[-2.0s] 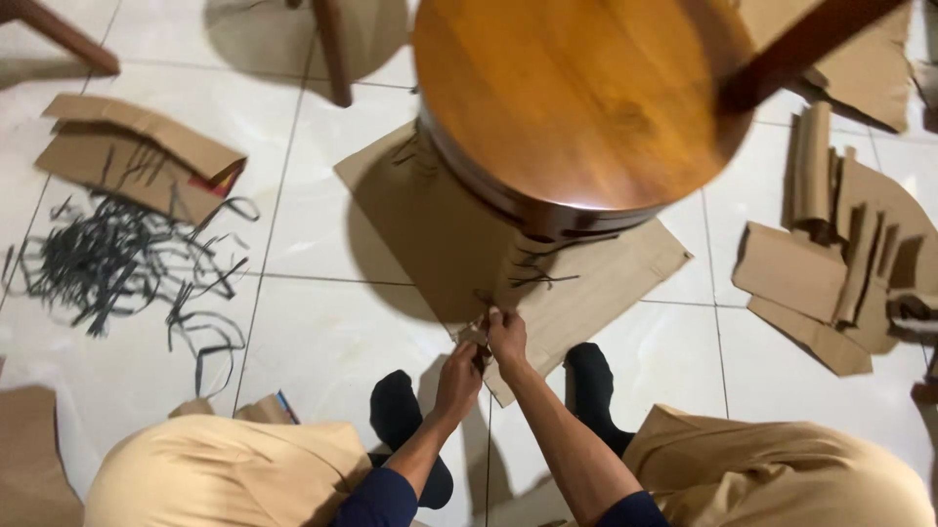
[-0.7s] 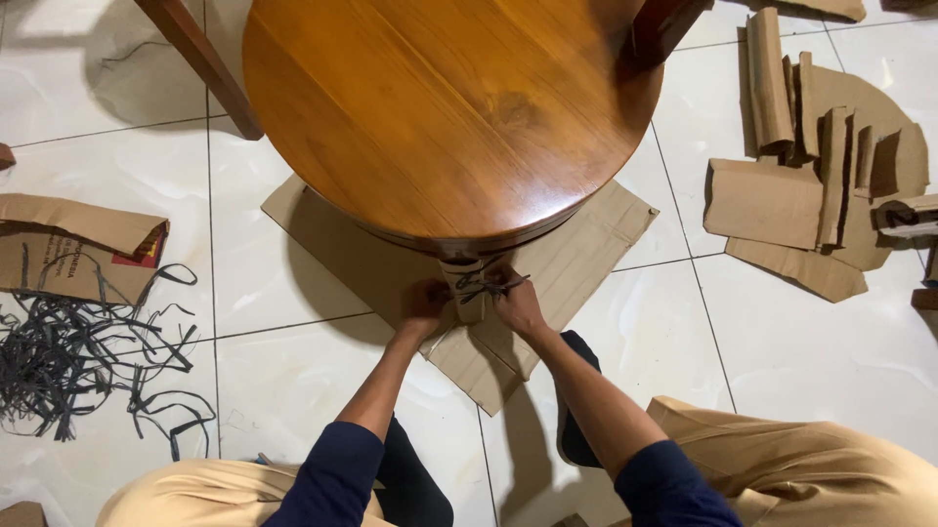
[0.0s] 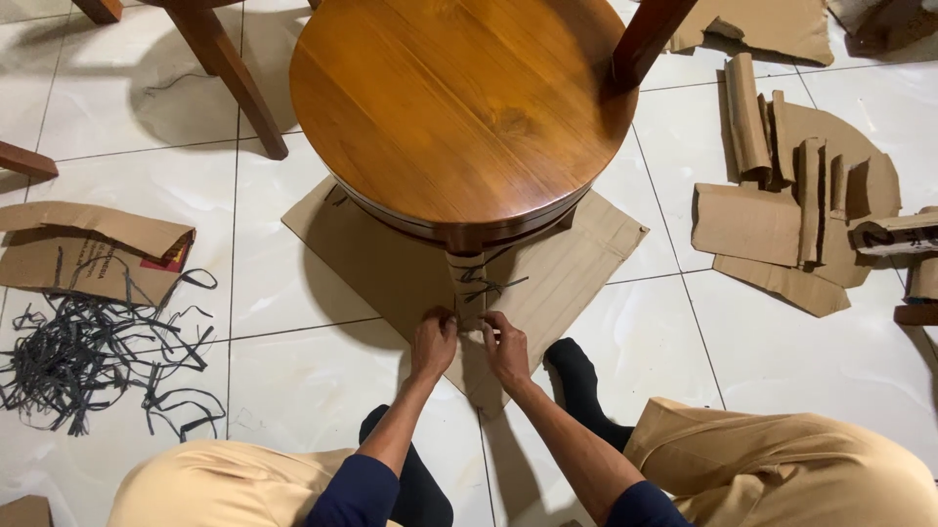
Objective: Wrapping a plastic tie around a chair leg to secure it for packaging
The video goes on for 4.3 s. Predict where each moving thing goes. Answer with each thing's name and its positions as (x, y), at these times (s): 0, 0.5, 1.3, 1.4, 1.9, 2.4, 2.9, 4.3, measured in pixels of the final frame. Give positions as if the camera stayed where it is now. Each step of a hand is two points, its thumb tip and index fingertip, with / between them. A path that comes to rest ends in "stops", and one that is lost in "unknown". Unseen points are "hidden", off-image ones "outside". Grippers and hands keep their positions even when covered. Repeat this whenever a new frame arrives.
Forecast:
black plastic tie: (472, 318) (470, 324) (481, 316) (480, 318) (475, 317) (478, 314) (484, 313) (487, 295)
left hand: (455, 313)/(452, 327) (457, 335)/(459, 332) (477, 326)/(473, 324) (471, 319)/(467, 321) (468, 312)/(462, 321) (476, 315)/(475, 329) (464, 316)/(465, 322) (478, 308)/(476, 317)
right hand: (488, 325)/(481, 317) (478, 324)/(475, 320) (481, 330)/(477, 330) (481, 331)/(476, 328) (480, 330)/(472, 327) (482, 328)/(473, 324) (496, 312)/(493, 309) (508, 281)/(504, 282)

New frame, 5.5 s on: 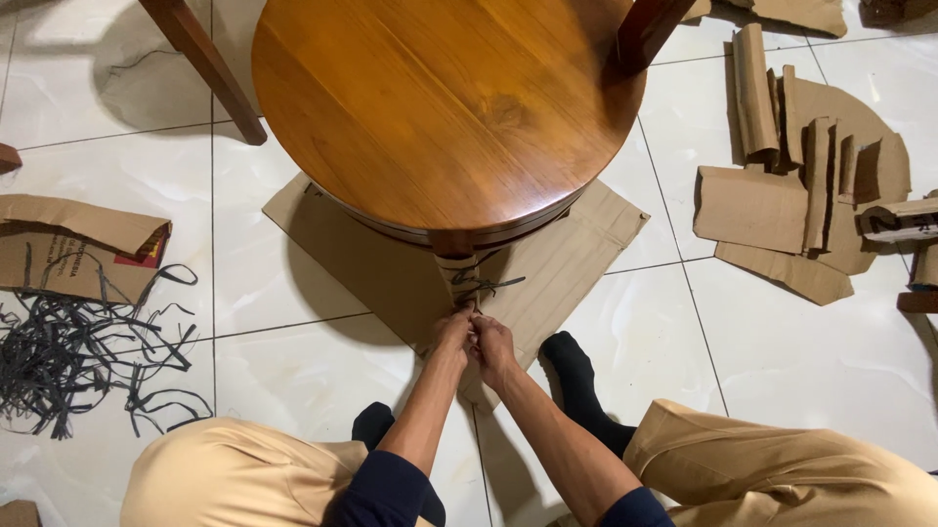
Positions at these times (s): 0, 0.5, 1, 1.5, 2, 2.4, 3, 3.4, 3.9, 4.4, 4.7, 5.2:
left hand: (473, 305)/(474, 319) (472, 307)/(471, 313) (474, 309)/(472, 314) (474, 309)/(472, 314) (473, 309)/(469, 311) (471, 312)/(467, 311) (468, 312)/(461, 320) (462, 316)/(455, 323) (461, 382)/(467, 374) (413, 386)/(415, 375) (324, 405)/(313, 394) (242, 392)/(222, 399)
right hand: (481, 313)/(478, 316) (479, 313)/(477, 314) (482, 307)/(481, 307) (483, 306)/(485, 305) (482, 306)/(486, 306) (481, 308)/(485, 306) (496, 303)/(493, 300) (507, 303)/(506, 309) (495, 370)/(489, 378) (432, 369)/(429, 373) (343, 400)/(333, 401) (355, 385)/(346, 387)

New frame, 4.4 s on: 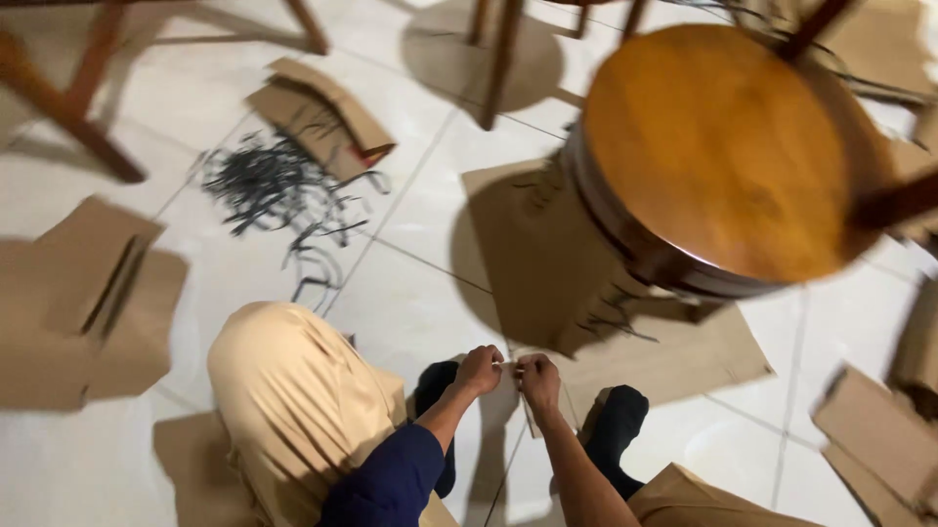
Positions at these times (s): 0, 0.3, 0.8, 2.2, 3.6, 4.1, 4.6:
black plastic tie: (311, 284) (311, 284) (308, 289) (525, 251) (913, 195) (870, 283) (896, 290)
left hand: (495, 368)/(500, 362) (421, 337)/(417, 323) (367, 289)/(349, 285) (555, 245)/(569, 246) (592, 316)/(568, 308) (604, 310)/(591, 285) (640, 309)/(609, 298)
right hand: (525, 363)/(519, 365) (459, 337)/(449, 333) (466, 334)/(458, 331) (539, 267)/(533, 283) (859, 297)/(859, 273) (830, 267)/(781, 284) (823, 271)/(801, 285)

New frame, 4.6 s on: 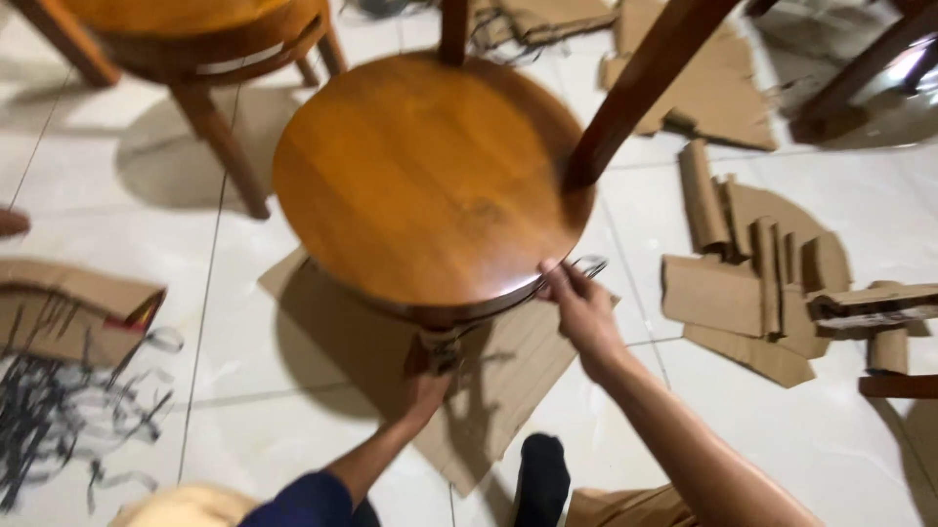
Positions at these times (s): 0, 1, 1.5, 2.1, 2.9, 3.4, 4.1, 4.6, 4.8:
black plastic tie: (586, 268) (531, 395) (492, 389) (444, 382) (447, 410) (443, 414) (443, 408) (442, 402) (438, 401)
left hand: (464, 337)/(440, 336) (397, 409)/(393, 410) (428, 363)/(431, 353) (418, 386)/(416, 381) (440, 404)/(444, 400) (437, 400)/(444, 409) (437, 409)/(443, 415) (432, 413)/(434, 416) (439, 419)/(441, 416)
right hand: (548, 258)/(554, 263) (510, 402)/(510, 396) (457, 369)/(452, 367) (464, 389)/(459, 391) (445, 419)/(437, 421) (451, 413)/(447, 428) (454, 394)/(442, 391) (449, 401)/(446, 394) (443, 400)/(435, 401)

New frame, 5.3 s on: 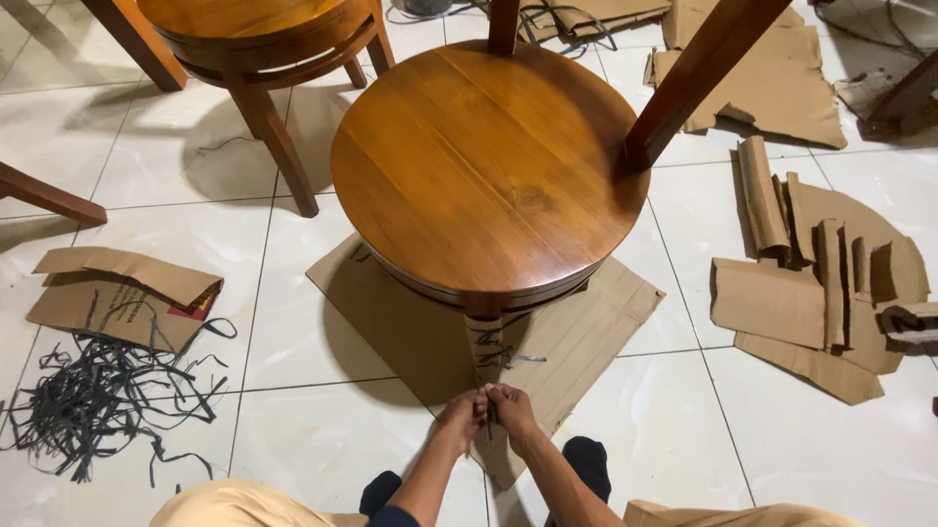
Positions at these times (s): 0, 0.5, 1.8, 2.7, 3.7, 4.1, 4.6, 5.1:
black plastic tie: (490, 408) (491, 396) (492, 386) (493, 386) (493, 386) (495, 386) (497, 383) (496, 398)
right hand: (489, 386)/(481, 397) (495, 394)/(491, 406) (496, 387)/(498, 391) (491, 381)/(497, 386) (523, 372)/(526, 373) (515, 360)/(521, 362) stops

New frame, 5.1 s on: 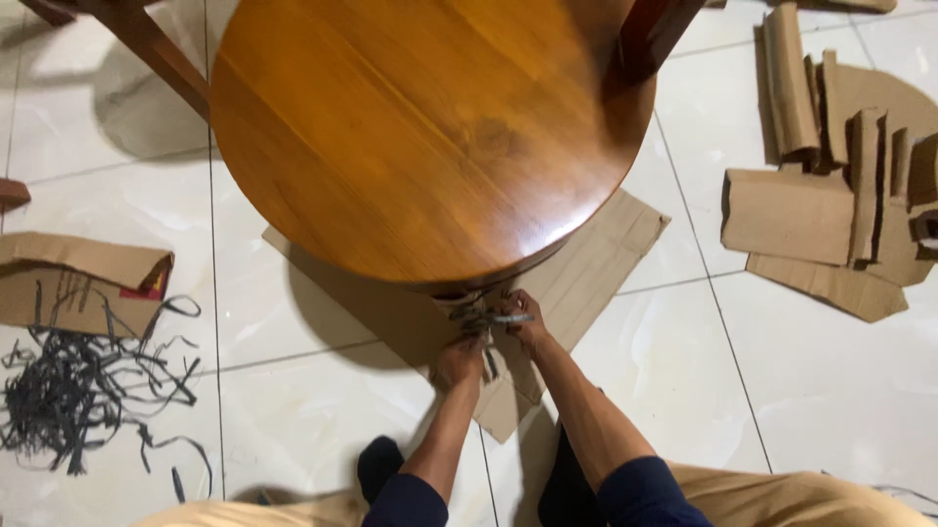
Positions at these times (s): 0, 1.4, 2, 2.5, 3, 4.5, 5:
left hand: (475, 336)/(478, 349) (486, 324)/(482, 332) (486, 330)/(479, 341) (478, 335)/(477, 344) (480, 334)/(475, 347) (316, 260)/(314, 251) (360, 200)/(278, 187)
right hand: (504, 305)/(509, 305) (496, 339)/(490, 344) (491, 332)/(493, 337) (492, 328)/(489, 333) (492, 327)/(488, 332) (667, 177)/(655, 186) (649, 21)/outside

